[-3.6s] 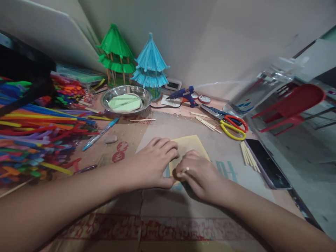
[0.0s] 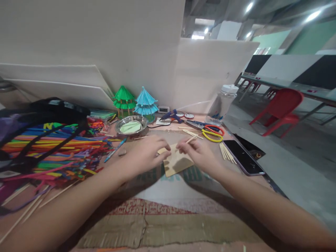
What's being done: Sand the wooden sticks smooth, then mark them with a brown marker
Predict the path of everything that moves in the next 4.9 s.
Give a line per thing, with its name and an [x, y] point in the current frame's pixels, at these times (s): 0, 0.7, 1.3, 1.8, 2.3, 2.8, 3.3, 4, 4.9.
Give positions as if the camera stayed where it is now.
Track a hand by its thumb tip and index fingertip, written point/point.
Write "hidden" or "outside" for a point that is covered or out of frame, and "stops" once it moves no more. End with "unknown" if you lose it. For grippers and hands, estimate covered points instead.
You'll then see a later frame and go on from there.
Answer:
short wooden stick: [187, 143] [181, 156] [180, 163] [179, 168] [181, 164] [181, 160] [181, 159] [178, 165] [181, 159]
left hand: [171, 155]/[170, 154] [169, 172]/[170, 160] [169, 175]/[170, 161] [169, 176]/[170, 160] [169, 177]/[170, 160] [169, 176]/[170, 159] [169, 176]/[170, 160] [169, 176]/[170, 160] [170, 179]/[170, 159]
right hand: [180, 144]/[178, 151] [177, 159]/[177, 165] [172, 168]/[173, 174] [175, 167]/[175, 172] [176, 165]/[175, 170] [175, 163]/[175, 169] [177, 164]/[175, 169] [176, 165]/[176, 170] [177, 162]/[176, 169]

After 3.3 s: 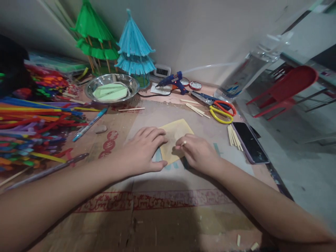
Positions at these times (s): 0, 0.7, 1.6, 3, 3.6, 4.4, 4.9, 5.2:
short wooden stick: [183, 144] [179, 152] [183, 144] [178, 156] [196, 145] [172, 169] [172, 162] [174, 160]
yellow sandpaper sheet: [176, 140] [176, 138] [174, 140] [178, 140] [177, 143] [180, 148] stops
left hand: [165, 162]/[168, 142] [165, 162]/[167, 142] [167, 166]/[168, 141] [167, 164]/[168, 141] [171, 153]/[171, 149] [176, 162]/[172, 161] [175, 159]/[175, 159] [170, 147]/[167, 145]
right hand: [178, 151]/[174, 156] [176, 152]/[175, 158] [177, 147]/[175, 155] [176, 152]/[174, 159] [197, 140]/[190, 143] [181, 171]/[169, 167] [168, 182]/[170, 177] [176, 174]/[175, 154]

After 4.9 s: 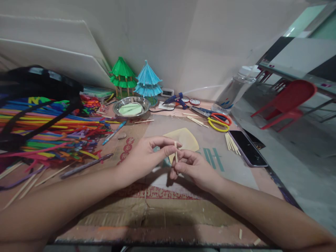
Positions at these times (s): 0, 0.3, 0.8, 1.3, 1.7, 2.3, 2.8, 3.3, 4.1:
short wooden stick: [176, 153] [177, 150] [189, 145] [181, 154] [182, 154] [183, 151] [181, 157] [185, 155] [182, 146]
left hand: [177, 148]/[178, 151] [174, 141]/[172, 141] [173, 157]/[173, 154] [173, 160]/[170, 159] [172, 159]/[170, 159] [172, 159]/[170, 159] [172, 159]/[170, 159] [172, 159]/[170, 159] [174, 152]/[177, 146]
right hand: [174, 165]/[175, 166] [179, 158]/[178, 148] [185, 144]/[186, 147] [177, 154]/[176, 160] [178, 153]/[176, 159] [181, 152]/[179, 158] [180, 154]/[178, 160] [180, 155]/[178, 161] [182, 142]/[182, 149]

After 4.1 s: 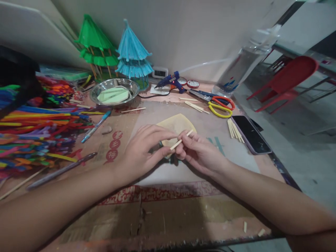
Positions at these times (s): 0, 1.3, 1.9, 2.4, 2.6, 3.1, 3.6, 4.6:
short wooden stick: [181, 141] [170, 152] [171, 140] [210, 102] [209, 100] [175, 67] [174, 76] [177, 86]
red and yellow scissors: [216, 104] [216, 104] [216, 104] [212, 105] [211, 104] [229, 97] [213, 130] [215, 133]
left hand: [171, 149]/[175, 141] [170, 143]/[168, 147] [176, 140]/[175, 143] [214, 115]/[211, 115] [221, 116]/[204, 112] unknown
right hand: [181, 137]/[181, 144] [172, 157]/[168, 156] [187, 152]/[181, 148] [216, 106]/[217, 99] [216, 107]/[216, 98] [221, 96]/[216, 89] [225, 150]/[193, 128] [216, 158]/[189, 125]

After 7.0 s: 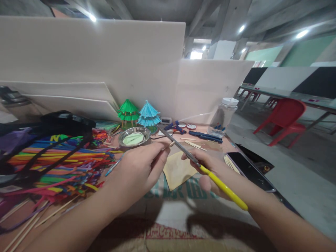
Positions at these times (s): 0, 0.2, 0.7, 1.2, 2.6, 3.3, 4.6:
left hand: [165, 152]/[168, 154] [165, 152]/[170, 146] [164, 149]/[169, 144] [163, 152]/[166, 152] stops
right hand: [189, 179]/[182, 162] [186, 178]/[182, 163] [192, 173]/[183, 163] [193, 174]/[183, 162] [193, 174]/[183, 161] [194, 170]/[184, 159] [191, 177]/[182, 160]

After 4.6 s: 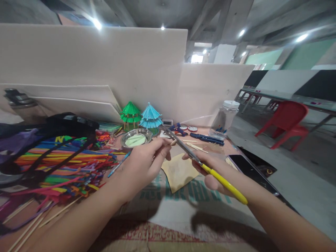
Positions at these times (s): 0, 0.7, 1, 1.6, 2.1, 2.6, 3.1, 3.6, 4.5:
short wooden stick: [172, 143] [171, 146] [172, 145] [167, 140] [167, 139] [185, 163] [190, 173] [191, 170] [181, 162]
red and yellow scissors: [204, 167] [205, 168] [203, 167] [208, 161] [213, 145] stops
left hand: [166, 148]/[170, 152] [166, 151]/[169, 154] [168, 151]/[171, 152] [168, 145]/[171, 142] [171, 141]/[167, 147] [181, 151]/[176, 159] [179, 190]/[182, 175] [179, 191]/[183, 173] [183, 163]/[188, 161]
right hand: [193, 179]/[184, 162] [189, 181]/[189, 167] [188, 180]/[191, 168] [192, 169]/[191, 152] [208, 147]/[206, 140] [189, 160]/[184, 146] [185, 174]/[187, 182] [189, 173]/[188, 179] [183, 146]/[184, 158]

